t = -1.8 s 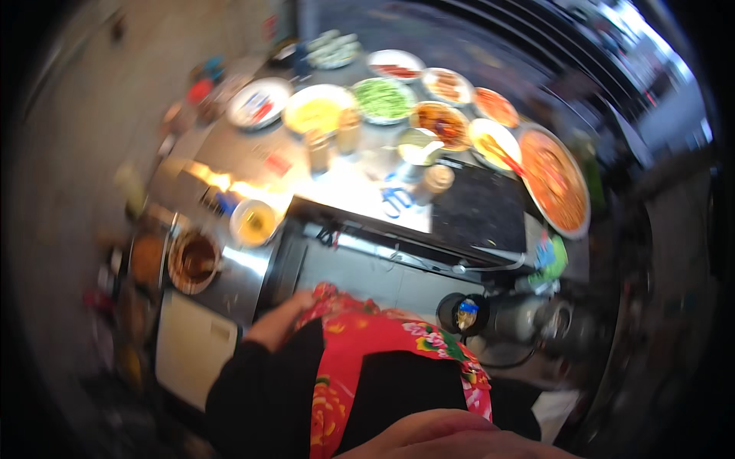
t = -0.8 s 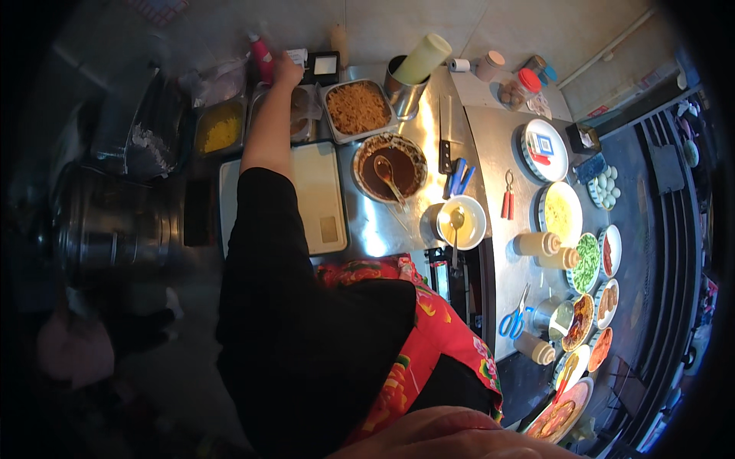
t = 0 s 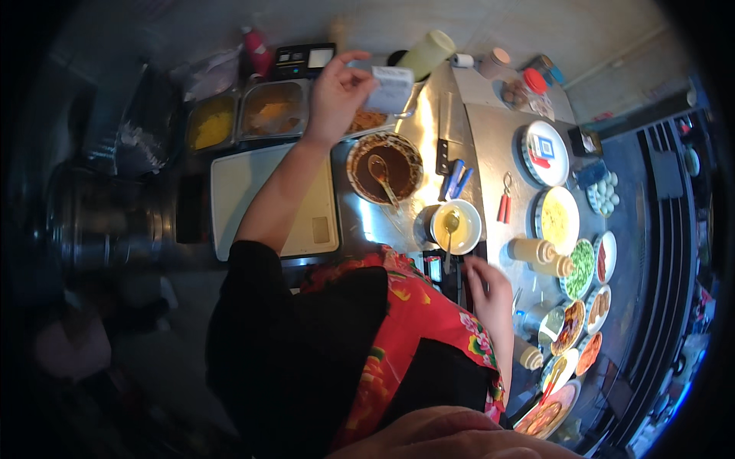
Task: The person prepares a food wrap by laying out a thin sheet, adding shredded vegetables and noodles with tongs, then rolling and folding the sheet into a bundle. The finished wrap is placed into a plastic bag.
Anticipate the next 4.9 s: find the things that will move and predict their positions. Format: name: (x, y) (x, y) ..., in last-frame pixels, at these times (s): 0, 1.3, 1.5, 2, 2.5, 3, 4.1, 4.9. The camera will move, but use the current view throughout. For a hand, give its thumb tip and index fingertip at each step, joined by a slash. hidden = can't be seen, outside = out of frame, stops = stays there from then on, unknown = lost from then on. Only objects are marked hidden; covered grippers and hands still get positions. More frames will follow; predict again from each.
white printed order receipt: (389, 90) (424, 132) (458, 203) (350, 157) (279, 85) (267, 142) (284, 130) (401, 196)
white printed order receipt: hidden (484, 249) (465, 232) (407, 156) (354, 17) outside outside outside
left hand: (372, 83)/(366, 59) (411, 91)/(419, 80) (460, 209)/(467, 194) (374, 107)/(387, 109) (295, 72)/(304, 62) (277, 141)/(284, 132) (298, 128)/(314, 113) (388, 135)/(406, 123)
right hand: (471, 273)/(471, 260) (501, 215)/(495, 217) (469, 201)/(479, 199) (442, 209)/(439, 211) (371, 40)/(372, 44) outside (310, 168)/(316, 169) (382, 210)/(377, 210)

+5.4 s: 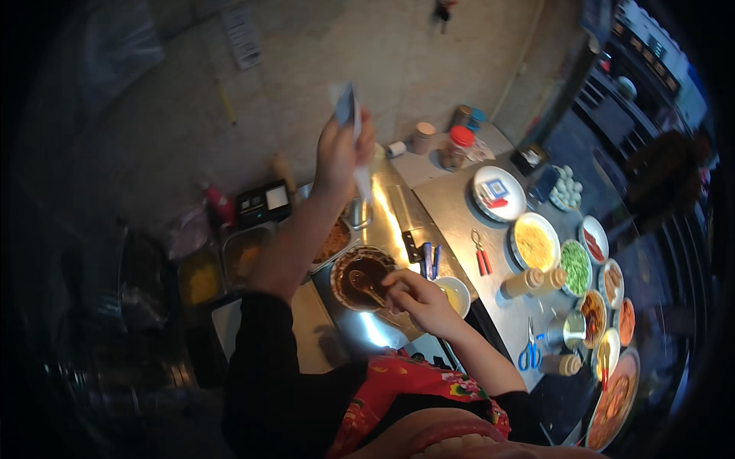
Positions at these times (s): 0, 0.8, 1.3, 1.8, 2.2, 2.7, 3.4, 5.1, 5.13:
white printed order receipt: (351, 132) (304, 28) (281, 37) hidden hidden hidden hidden hidden hidden
left hand: (355, 121)/(367, 115) (292, 8)/(292, 10) (433, 249)/(451, 212) (470, 402)/(499, 408) (483, 451)/(495, 446) (460, 449)/(463, 449) (547, 367)/(555, 360) outside outside
right hand: (393, 292)/(384, 286) (441, 329)/(432, 329) (440, 339)/(427, 342) (527, 398)/(504, 377) (486, 456)/(481, 448) (430, 456)/(432, 453) (444, 451)/(447, 449) unknown

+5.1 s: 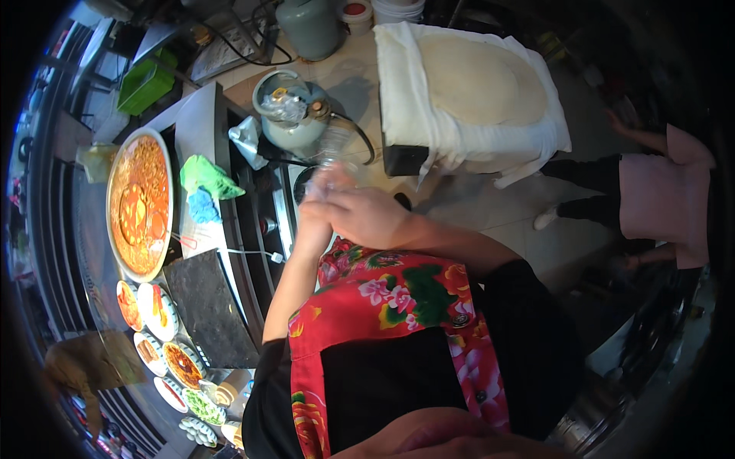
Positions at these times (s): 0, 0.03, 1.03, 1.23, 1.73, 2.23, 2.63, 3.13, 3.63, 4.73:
thin round translucent wrap sheet: (480, 83) (480, 83) (480, 83) (480, 83) (482, 88) (470, 96) (441, 86) (373, 143) (200, 316) (204, 292)
left hand: (333, 188)/(334, 165) (349, 191)/(350, 165) (378, 59)/(413, 49) (367, 40)/(415, 33) (463, 41)/(468, 52) (488, 58)/(499, 60) (424, 83)/(424, 78) (281, 214)/(271, 191) (179, 364)/(172, 358) (164, 309)/(170, 309)
right hand: (325, 220)/(302, 203) (337, 210)/(313, 194) (423, 98)/(428, 81) (407, 133)/(406, 117) (533, 85)/(535, 87) (499, 72)/(502, 69) (493, 107)/(487, 91) (394, 139)/(358, 126) (171, 309)/(177, 303) (186, 281)/(174, 274)

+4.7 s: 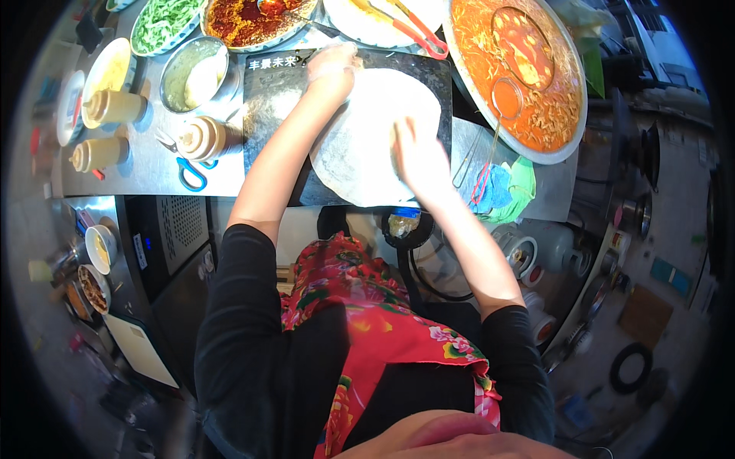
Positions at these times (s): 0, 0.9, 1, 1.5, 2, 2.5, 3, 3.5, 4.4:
thin round translucent wrap sheet: (492, 371) (492, 371) (492, 371) (493, 368) (490, 363) (496, 368) (522, 368) (550, 397) (428, 307)
left hand: (354, 60)/(349, 66) (497, 254)/(502, 248) (508, 279)/(514, 274) (501, 365)/(506, 369) (509, 373)/(506, 371) (522, 372)/(525, 373) (551, 359)/(549, 358) (558, 389)/(558, 386) (407, 307)/(397, 278)
right hand: (409, 141)/(417, 119) (494, 354)/(492, 352) (489, 365)/(487, 365) (493, 370)/(491, 367) (491, 386)/(488, 387) (513, 394)/(511, 392) (553, 381)/(552, 380) (555, 408)/(554, 406) (511, 327)/(507, 320)

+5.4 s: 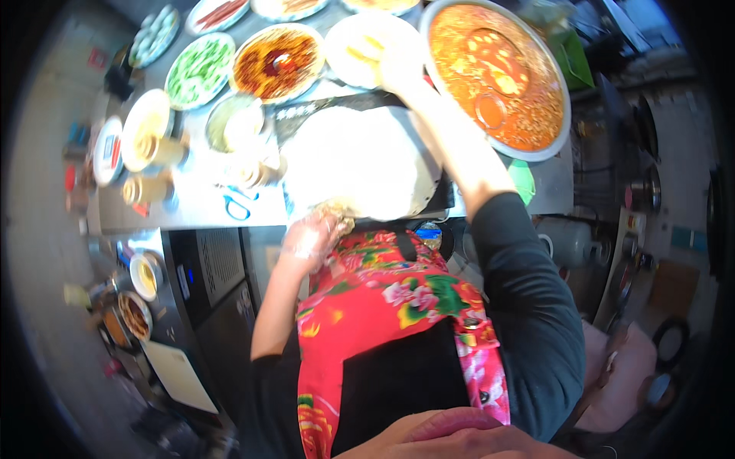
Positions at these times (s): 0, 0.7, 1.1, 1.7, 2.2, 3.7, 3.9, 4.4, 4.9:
metal tongs with red handles: (377, 53) (518, 94) (546, 77) (549, 92) (558, 93) (427, 171) (425, 172) (428, 172) (438, 175)
orange sauce-soaked slice of filling: hidden (499, 72) (524, 65) (524, 91) (524, 81) (383, 168) (387, 177) (389, 173) (390, 165)
left hand: (338, 228)/(335, 218) (392, 203)/(391, 192) (394, 200)/(394, 191) (376, 222)/(381, 211) (421, 152)/(428, 121) (374, 169)/(377, 163) stops
right hand: (379, 61)/(382, 49) (545, 96)/(540, 92) (574, 89)/(566, 76) (577, 108)/(574, 104) (597, 124)/(589, 98) (458, 192)/(443, 172) (456, 192)/(442, 173) (456, 192)/(447, 177) (468, 201)/(459, 182)

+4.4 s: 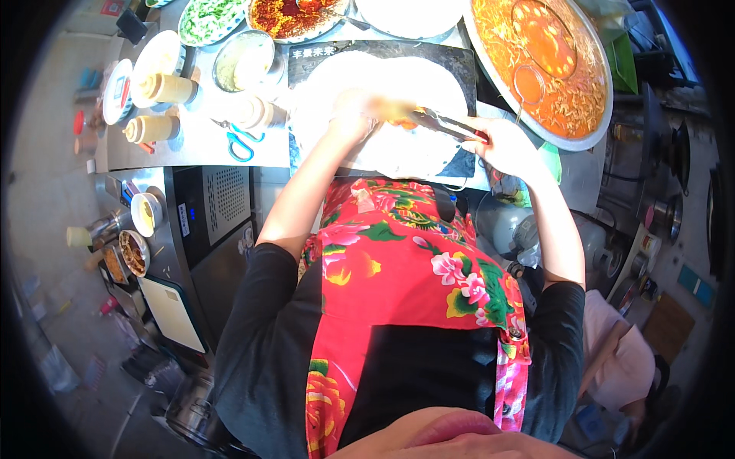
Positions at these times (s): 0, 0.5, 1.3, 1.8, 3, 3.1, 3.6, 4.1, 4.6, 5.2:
metal tongs with red handles: (443, 124) (453, 129) (434, 130) (454, 129) (453, 128) (444, 127) (430, 128) (438, 135) (424, 137) (443, 138)
orange sauce-soaked slice of filling: (397, 115) (399, 106) (393, 105) (398, 112) (378, 115) (383, 115) (377, 112) (387, 106) stops
left hand: (387, 113)/(389, 104) (386, 110)/(390, 101) (386, 114)/(389, 101) (397, 120)/(403, 112) (361, 118)/(353, 110) (362, 122)/(357, 113) (377, 109)/(376, 101) (364, 117)/(359, 106) (377, 115)/(380, 107) (366, 109)/(369, 99)
right hand: (466, 144)/(459, 126) (477, 155)/(471, 133) (465, 154)/(459, 129) (474, 159)/(471, 134) (471, 149)/(470, 130) (468, 152)/(470, 130) (451, 152)/(456, 142) (454, 162)/(459, 142) (443, 167)/(440, 144) (455, 162)/(455, 135)

